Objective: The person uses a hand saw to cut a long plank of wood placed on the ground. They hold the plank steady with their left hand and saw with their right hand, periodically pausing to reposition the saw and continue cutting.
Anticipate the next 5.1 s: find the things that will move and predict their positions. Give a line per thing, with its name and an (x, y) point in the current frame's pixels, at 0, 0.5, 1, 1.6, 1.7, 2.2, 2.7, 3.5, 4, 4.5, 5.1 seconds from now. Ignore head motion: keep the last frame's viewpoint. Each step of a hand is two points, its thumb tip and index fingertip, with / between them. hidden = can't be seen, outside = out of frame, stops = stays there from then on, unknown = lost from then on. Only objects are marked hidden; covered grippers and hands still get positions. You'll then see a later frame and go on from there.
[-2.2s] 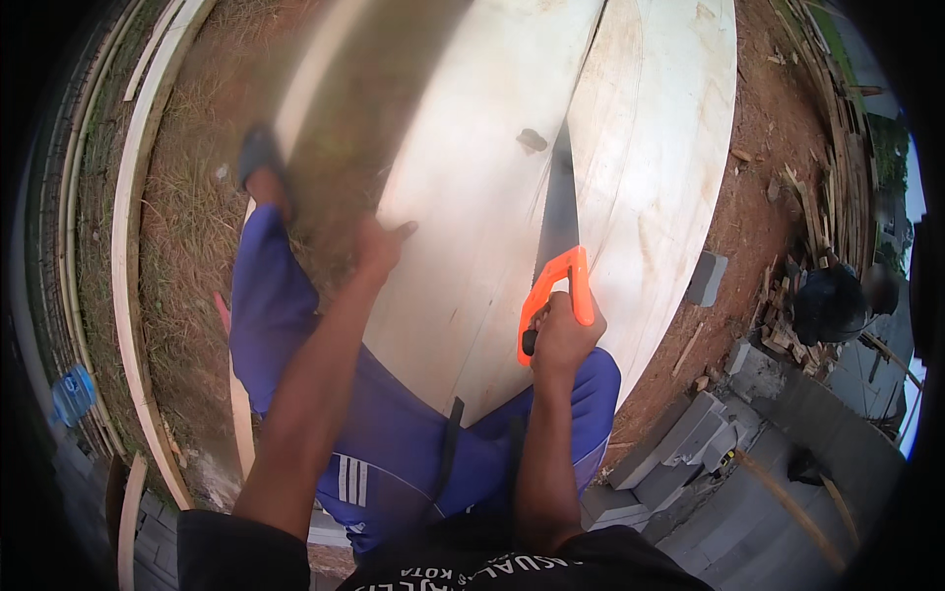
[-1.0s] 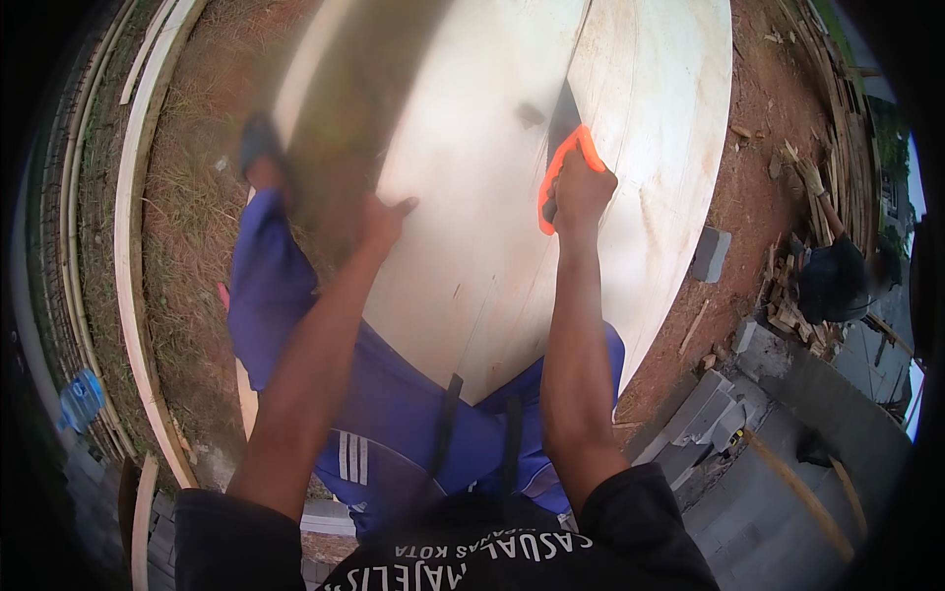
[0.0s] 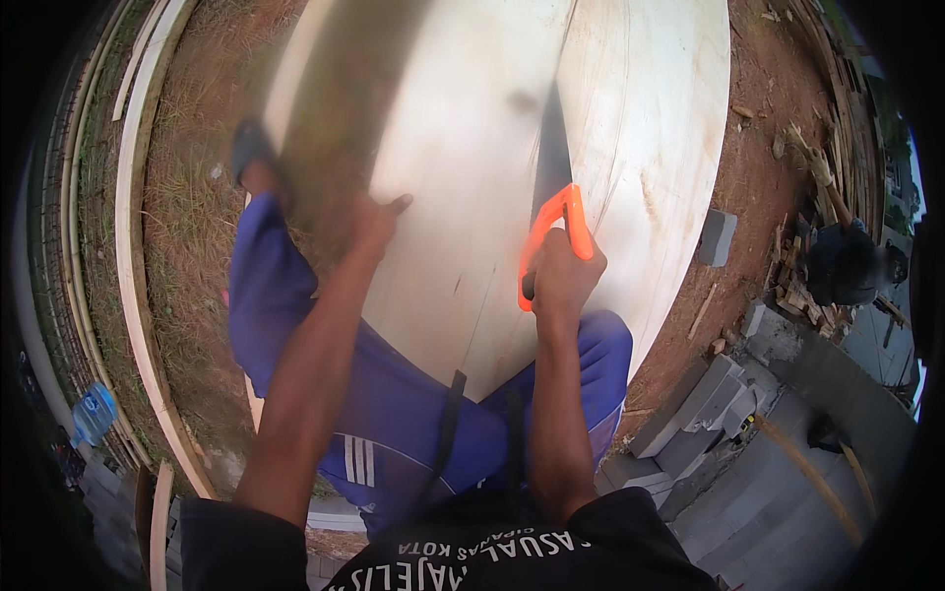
hand saw with orange handle: (555, 185) (557, 222) (559, 236) (565, 153) (570, 109) (569, 111) (556, 142) (568, 124) (573, 117) (570, 123) (558, 205)
right hand: (556, 223)/(548, 215) (559, 258)/(550, 245) (557, 279)/(553, 251) (574, 201)/(569, 192) (576, 148)/(578, 155) (580, 161)/(581, 168) (569, 186)/(566, 188) (563, 170)/(565, 185) (570, 147)/(571, 162) (572, 152)/(570, 170) (560, 249)/(554, 245)

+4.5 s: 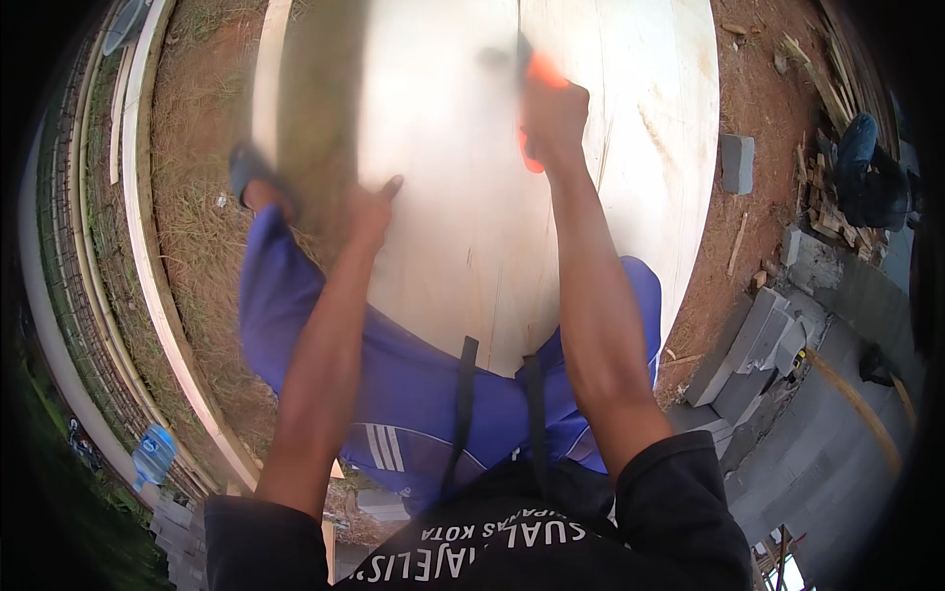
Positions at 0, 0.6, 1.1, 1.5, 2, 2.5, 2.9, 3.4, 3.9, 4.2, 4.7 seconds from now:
hand saw with orange handle: (529, 71) (536, 156) (545, 192) (526, 137) (536, 164) (544, 193) (528, 148) (533, 182) (545, 214) (529, 94) (527, 95)
right hand: (539, 100)/(540, 118) (549, 200)/(542, 198) (553, 241)/(544, 215) (547, 187)/(544, 187) (545, 209)/(539, 202) (552, 240)/(541, 214) (545, 196)/(545, 195) (543, 231)/(536, 221) (554, 273)/(546, 245) (540, 125)/(545, 139) (543, 132)/(547, 146)

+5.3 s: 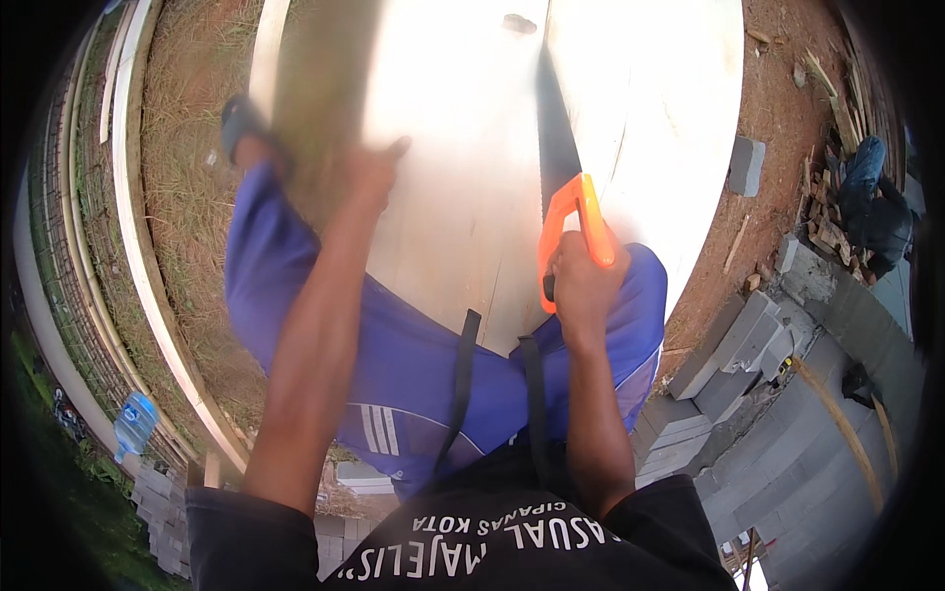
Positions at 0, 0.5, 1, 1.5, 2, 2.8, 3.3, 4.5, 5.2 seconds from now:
hand saw with orange handle: (560, 164) (566, 196) (562, 214) (560, 233) (561, 208) (564, 193) (553, 218) (567, 91) (565, 235)
right hand: (569, 218)/(560, 205) (570, 251)/(561, 221) (566, 280)/(564, 238) (569, 300)/(564, 261) (572, 265)/(567, 238) (566, 249)/(556, 232) (550, 270)/(564, 222) (553, 130)/(556, 147) (578, 303)/(572, 266)

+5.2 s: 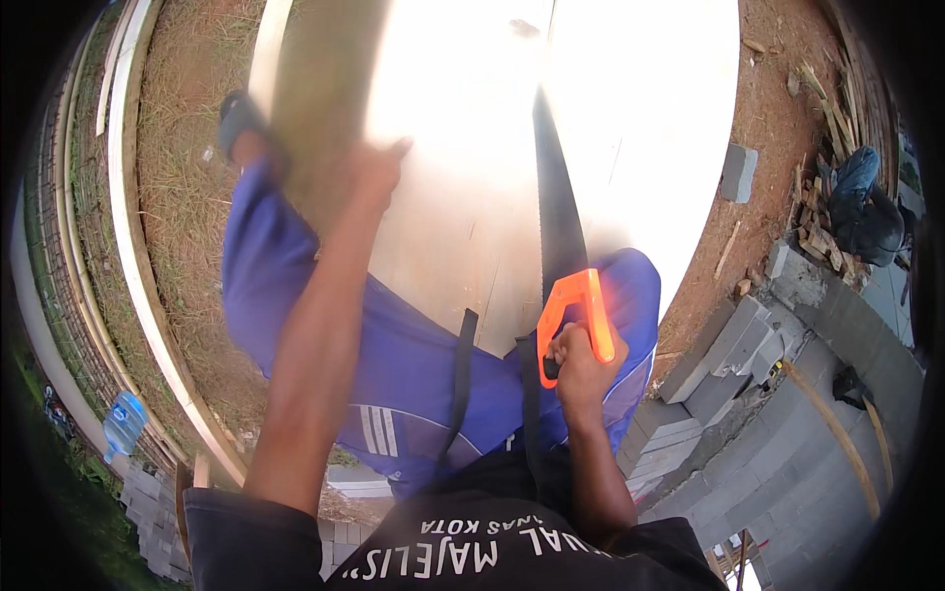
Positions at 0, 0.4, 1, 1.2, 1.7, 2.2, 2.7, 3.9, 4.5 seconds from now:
hand saw with orange handle: (561, 235) (555, 190) (558, 224) (551, 90) (545, 118) (541, 154) (549, 214) (547, 125) (536, 193)
right hand: (574, 302)/(568, 265) (557, 248)/(553, 239) (567, 284)/(561, 262) (559, 139)/(561, 152) (552, 180)/(552, 192) (550, 204)/(545, 203) (550, 275)/(545, 256) (559, 249)/(557, 255) (541, 255)/(538, 243)

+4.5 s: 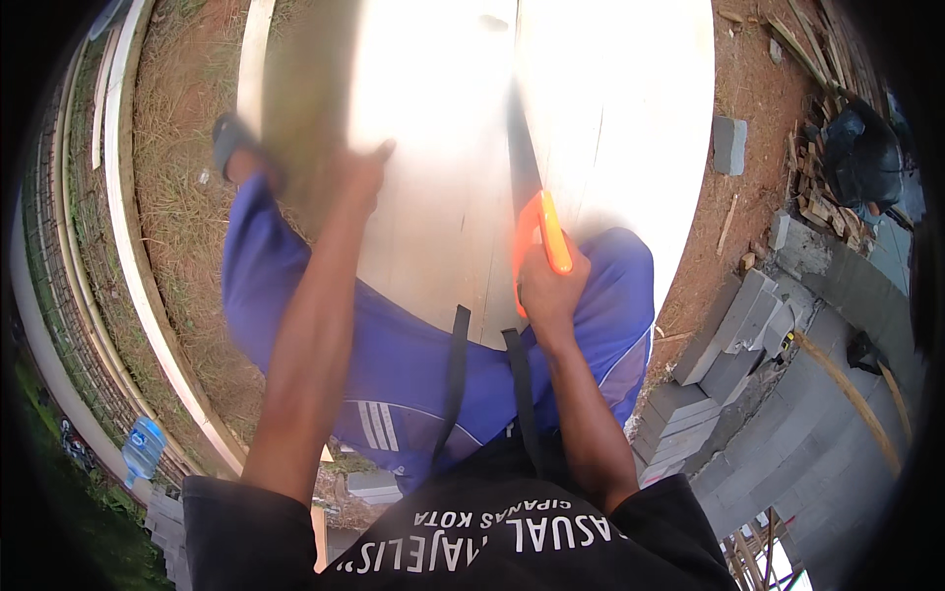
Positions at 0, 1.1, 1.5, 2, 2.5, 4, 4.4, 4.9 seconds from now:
hand saw with orange handle: (527, 182) (539, 214) (538, 255) (541, 245) (533, 203) (524, 124) (529, 126) (533, 135)
right hand: (536, 242)/(533, 231) (549, 278)/(548, 253) (544, 330)/(541, 300) (551, 317)/(546, 290) (549, 268)/(546, 248) (539, 190)/(537, 201) (540, 187)/(539, 197) (546, 184)/(546, 198)

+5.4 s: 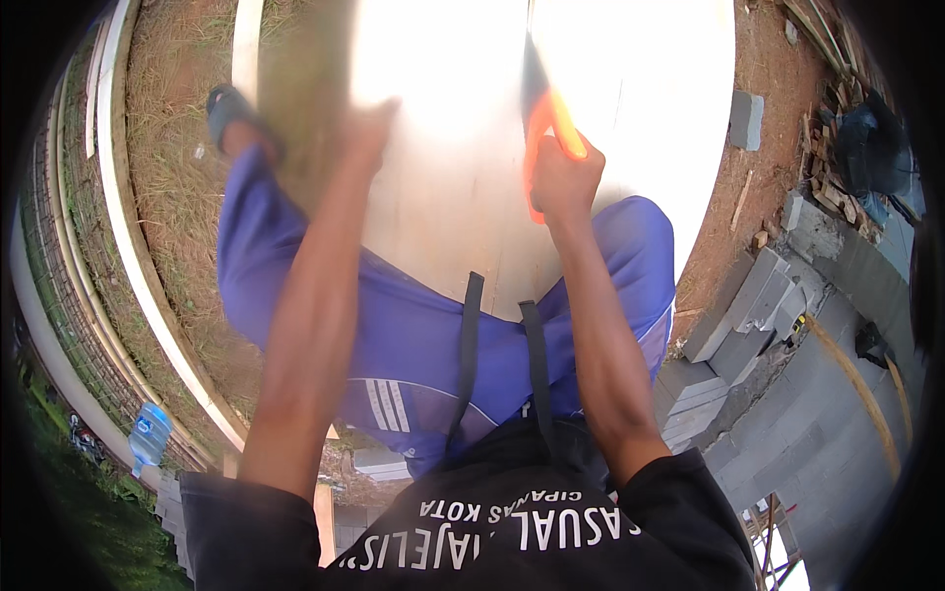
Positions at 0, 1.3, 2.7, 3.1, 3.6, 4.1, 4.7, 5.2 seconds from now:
hand saw with orange handle: (539, 99) (669, 233) (573, 332) (529, 364) (503, 317) (637, 206) (640, 99) (633, 89)
left hand: (393, 104)/(371, 110) (630, 209)/(623, 188) (557, 307)/(524, 253) (434, 339)/(385, 295) (199, 366)/(260, 277) (422, 418)/(378, 395) (428, 427)/(403, 420) (507, 305)/(482, 289)
right hand: (553, 173)/(549, 180) (696, 390)/(689, 388) (597, 395)/(593, 397) (570, 395)/(556, 403) (576, 378)/(572, 371) (634, 268)/(645, 227) (616, 160)/(631, 127) (606, 154)/(619, 115)

